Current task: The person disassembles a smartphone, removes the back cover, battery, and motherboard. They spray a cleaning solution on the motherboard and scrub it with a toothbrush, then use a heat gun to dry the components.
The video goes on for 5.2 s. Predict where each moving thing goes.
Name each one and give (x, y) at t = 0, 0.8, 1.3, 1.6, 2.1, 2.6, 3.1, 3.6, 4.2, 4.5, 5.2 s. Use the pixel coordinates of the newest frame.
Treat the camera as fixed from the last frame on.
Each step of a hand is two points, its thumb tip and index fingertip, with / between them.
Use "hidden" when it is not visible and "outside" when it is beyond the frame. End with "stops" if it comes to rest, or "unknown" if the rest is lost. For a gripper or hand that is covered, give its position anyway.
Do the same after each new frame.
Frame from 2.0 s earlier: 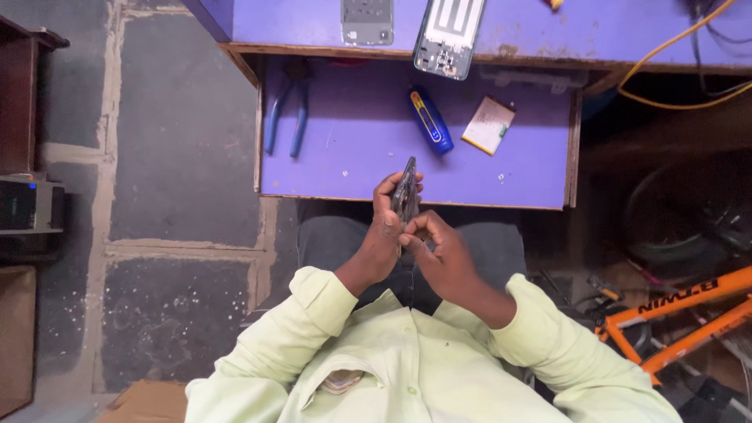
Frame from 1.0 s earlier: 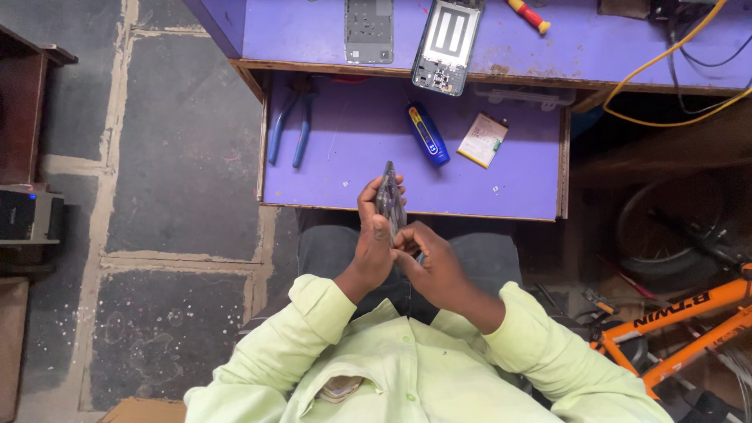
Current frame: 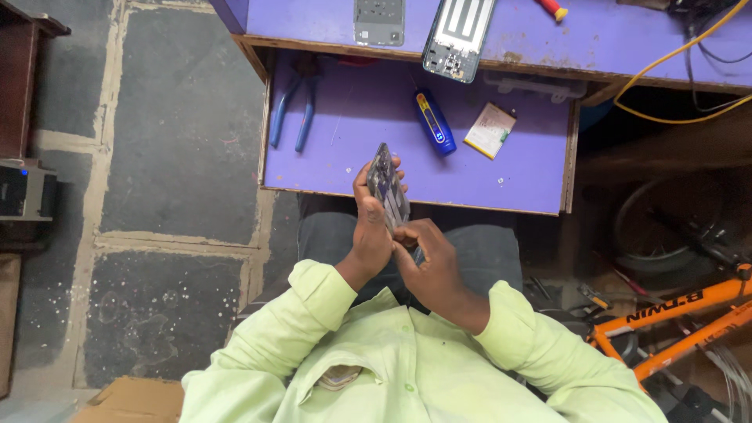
opened smartphone chassis: (388, 190) (404, 186) (418, 193) (413, 187) (411, 191) (405, 199) (417, 203) (422, 207) (427, 208) (429, 208) (441, 201)
phone motherboard: hidden (394, 154) (418, 156) (413, 153) (410, 158) (409, 165) (426, 174) (432, 182) (439, 184) (442, 185) hidden
left hand: (367, 202)/(381, 159) (395, 192)/(407, 163) (390, 192)/(417, 179) (378, 183)/(426, 180) (378, 186)/(427, 180) (368, 192)/(411, 199) (387, 198)/(427, 192) (398, 208)/(425, 190) (405, 213)/(429, 192) (406, 213)/(431, 192) (418, 224)/(438, 196)
right hand: (393, 245)/(399, 232) (423, 212)/(436, 189) (446, 215)/(452, 207) (443, 214)/(447, 206) (445, 211)/(435, 207) (438, 218)/(439, 214) (448, 201)/(461, 191) (443, 201)/(450, 201) (445, 204)/(456, 207) (454, 204)/(457, 203) (462, 194)/(464, 193)

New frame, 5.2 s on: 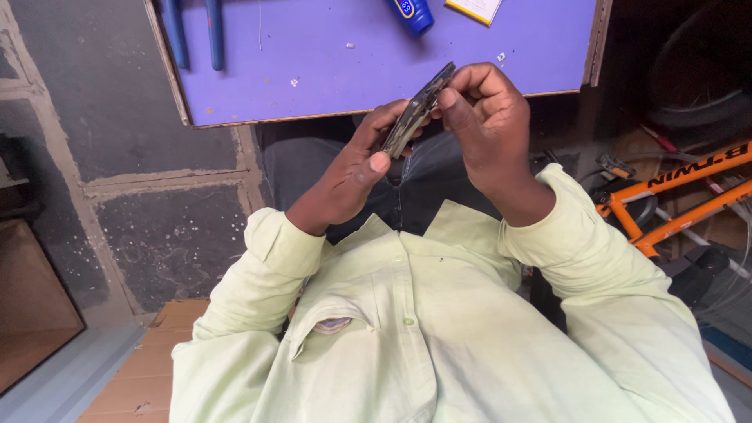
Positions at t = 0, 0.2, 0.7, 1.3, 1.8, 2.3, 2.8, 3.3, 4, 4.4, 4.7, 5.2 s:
opened smartphone chassis: (416, 113) (416, 112) (419, 116) (420, 122) (418, 121) (394, 119) (404, 122) (403, 124) stops
phone motherboard: hidden hidden hidden hidden hidden (402, 76) (418, 90) (417, 88) (413, 91) (413, 88) stops
left hand: (380, 159)/(412, 104) (382, 161)/(411, 105) (391, 167)/(414, 113) (393, 174)/(415, 119) (386, 169)/(413, 112) (354, 132)/(394, 92) (370, 151)/(405, 102) (376, 142)/(408, 98) (367, 136)/(405, 102) (367, 132)/(405, 97) stops
right hand: (445, 96)/(450, 92) (445, 98)/(451, 87) (445, 103)/(453, 89) (449, 103)/(457, 91) (448, 102)/(456, 95) (410, 125)/(428, 117) (419, 123)/(428, 120) (395, 137)/(411, 127) (397, 139)/(405, 135) (391, 139)/(407, 118) (390, 139)/(406, 120) (394, 136)/(414, 128)

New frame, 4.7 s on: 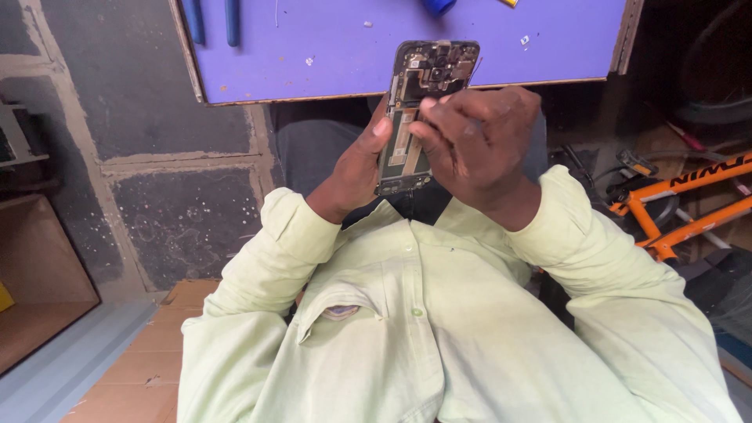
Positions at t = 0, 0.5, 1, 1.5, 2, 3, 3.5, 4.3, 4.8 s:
opened smartphone chassis: (421, 116) (420, 116) (418, 118) (421, 134) (428, 127) (422, 130) (422, 125) (419, 111) (417, 109)
phone motherboard: (435, 72) (430, 73) (430, 75) (445, 92) (450, 87) (438, 90) (435, 82) (432, 120) (440, 120)
left hand: (383, 116)/(425, 84) (380, 118)/(422, 87) (377, 116)/(425, 85) (404, 137)/(442, 97) (405, 143)/(438, 93) (396, 135)/(427, 88) (390, 123)/(432, 88) (374, 108)/(425, 79) (371, 106)/(425, 87)
right hand: (408, 127)/(427, 107) (413, 123)/(435, 116) (420, 123)/(485, 67) (442, 124)/(492, 64) (444, 118)/(486, 69) (445, 122)/(483, 80) (450, 113)/(477, 62) (453, 122)/(462, 142) (463, 116)/(476, 133)

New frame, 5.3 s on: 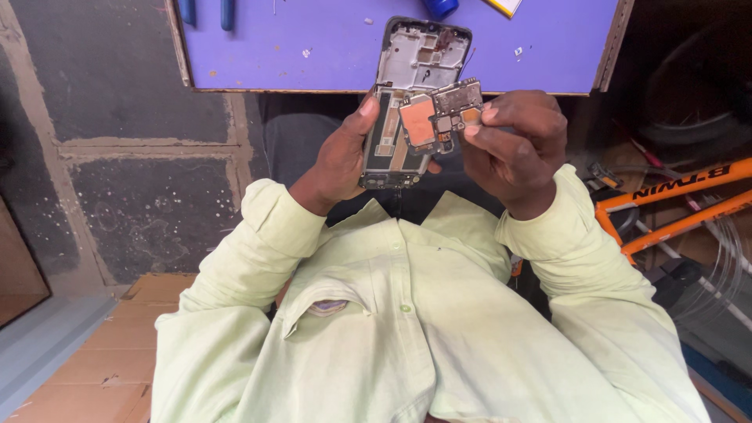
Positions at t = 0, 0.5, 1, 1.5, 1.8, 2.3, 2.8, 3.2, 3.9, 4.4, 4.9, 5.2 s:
opened smartphone chassis: (411, 103) (407, 103) (403, 104) (403, 104) (400, 104) (400, 104) (397, 103) (327, 70) (331, 21) (336, 29) stops
phone motherboard: (442, 116) (441, 119) (443, 137) (451, 135) (448, 130) (447, 126) (446, 127) (511, 78) (478, 50) (444, 73) (422, 86) (429, 94)
left hand: (367, 96)/(423, 90) (366, 97)/(422, 91) (367, 102)/(412, 88) (369, 102)/(417, 89) (368, 101)/(417, 90) (364, 101)/(421, 96) (362, 97)/(425, 106) (293, 58)/(346, 37) (313, 32)/outside (362, 57)/(364, 33) (404, 99)/(408, 97) (413, 110)/(412, 106)
right hand: (466, 115)/(475, 135) (468, 116)/(478, 139) (464, 136)/(473, 161) (468, 128)/(481, 156) (465, 125)/(482, 150) (467, 121)/(482, 147) (463, 122)/(478, 146) (501, 86)/(522, 75) (494, 72)/(482, 66) (467, 87)/(455, 79) (469, 87)/(435, 96) (444, 96)/(437, 110)

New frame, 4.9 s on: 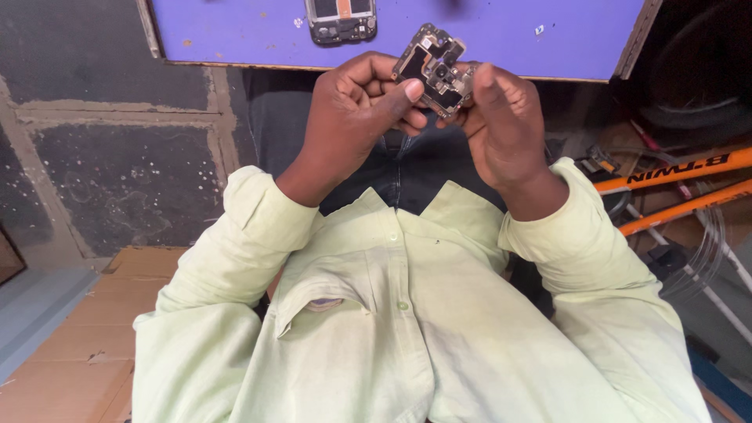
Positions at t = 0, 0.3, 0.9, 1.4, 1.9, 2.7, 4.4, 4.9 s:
phone motherboard: (434, 72) (440, 80) (445, 79) (448, 79) (449, 79) (450, 83) (351, 48) (329, 42)
left hand: (412, 86)/(416, 83) (421, 99)/(419, 93) (401, 81)/(424, 98) (396, 79)/(427, 98) (396, 79)/(427, 92) (372, 64)/(432, 94) (366, 44)/(364, 30) (339, 42)/outside
right hand: (489, 76)/(447, 84) (459, 84)/(448, 99) (495, 65)/(456, 94) (509, 63)/(461, 86) (509, 63)/(466, 98) (509, 62)/(464, 90) unknown

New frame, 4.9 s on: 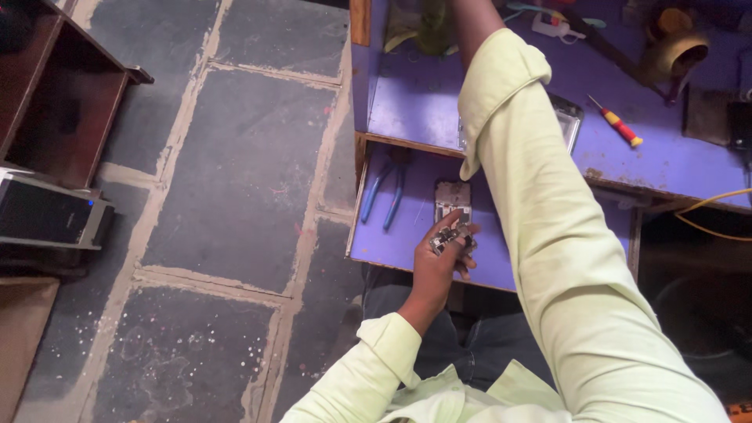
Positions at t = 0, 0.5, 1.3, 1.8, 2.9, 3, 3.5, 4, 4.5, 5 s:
phone motherboard: (451, 239) (456, 236) (504, 256) (508, 254) (504, 250) (503, 251) (506, 254) (526, 270) (513, 259) (506, 257)
clear plastic spray bottle: hidden (650, 73) (551, 325) (534, 320) (540, 317) (538, 318) (545, 312) (548, 322) (551, 318) (545, 321)
left hand: (461, 239)/(459, 213) (416, 216)/(473, 210) (472, 233)/(522, 232) (473, 233)/(523, 230) (467, 227)/(519, 228) (467, 228)/(519, 228) (476, 231)/(507, 243) (505, 251)/(530, 257) (487, 234)/(519, 239) (490, 231)/(505, 238)

